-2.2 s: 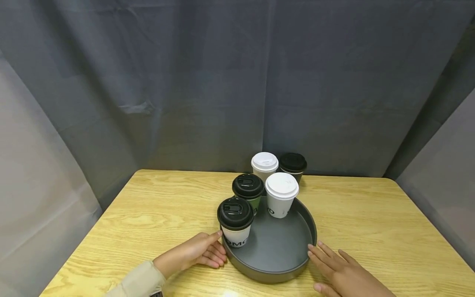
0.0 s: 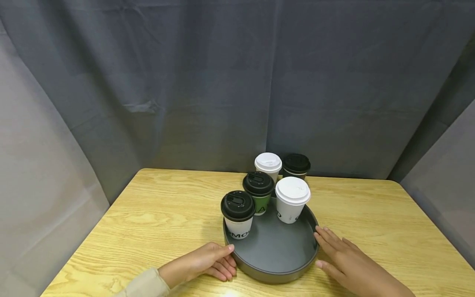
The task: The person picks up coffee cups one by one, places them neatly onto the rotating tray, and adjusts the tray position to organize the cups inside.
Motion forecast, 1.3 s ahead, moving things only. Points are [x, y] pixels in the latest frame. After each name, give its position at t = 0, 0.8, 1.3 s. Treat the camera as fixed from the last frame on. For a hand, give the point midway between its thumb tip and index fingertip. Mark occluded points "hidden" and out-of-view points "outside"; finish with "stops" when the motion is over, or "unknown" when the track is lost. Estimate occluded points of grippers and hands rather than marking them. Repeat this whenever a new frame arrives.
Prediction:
right hand: [318, 244] [309, 167] [300, 161]

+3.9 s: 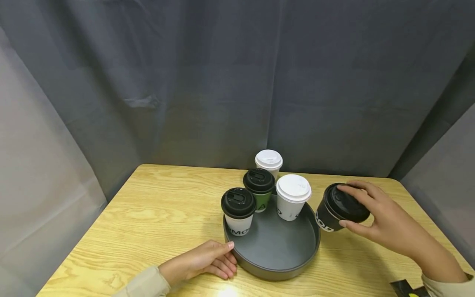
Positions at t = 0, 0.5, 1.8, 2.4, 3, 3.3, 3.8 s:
black coffee cup with black lid: [340, 207] [284, 229] [263, 239] [264, 238] [264, 238] [264, 238] [254, 233]
left hand: [242, 251] [242, 251] [242, 252] [242, 252] [241, 251] [242, 252] [235, 238]
right hand: [341, 204] [287, 225] [267, 233] [316, 223] [318, 229] [316, 235] [311, 255]

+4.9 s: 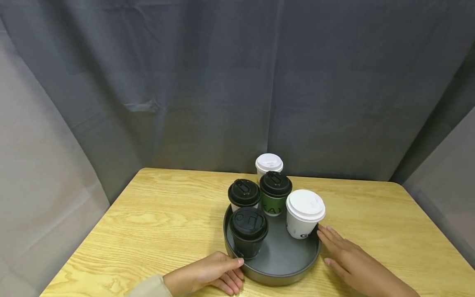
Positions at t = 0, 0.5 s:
black coffee cup with black lid: [249, 233] [243, 222]
left hand: [250, 266] [239, 249]
right hand: [323, 243] [319, 267]

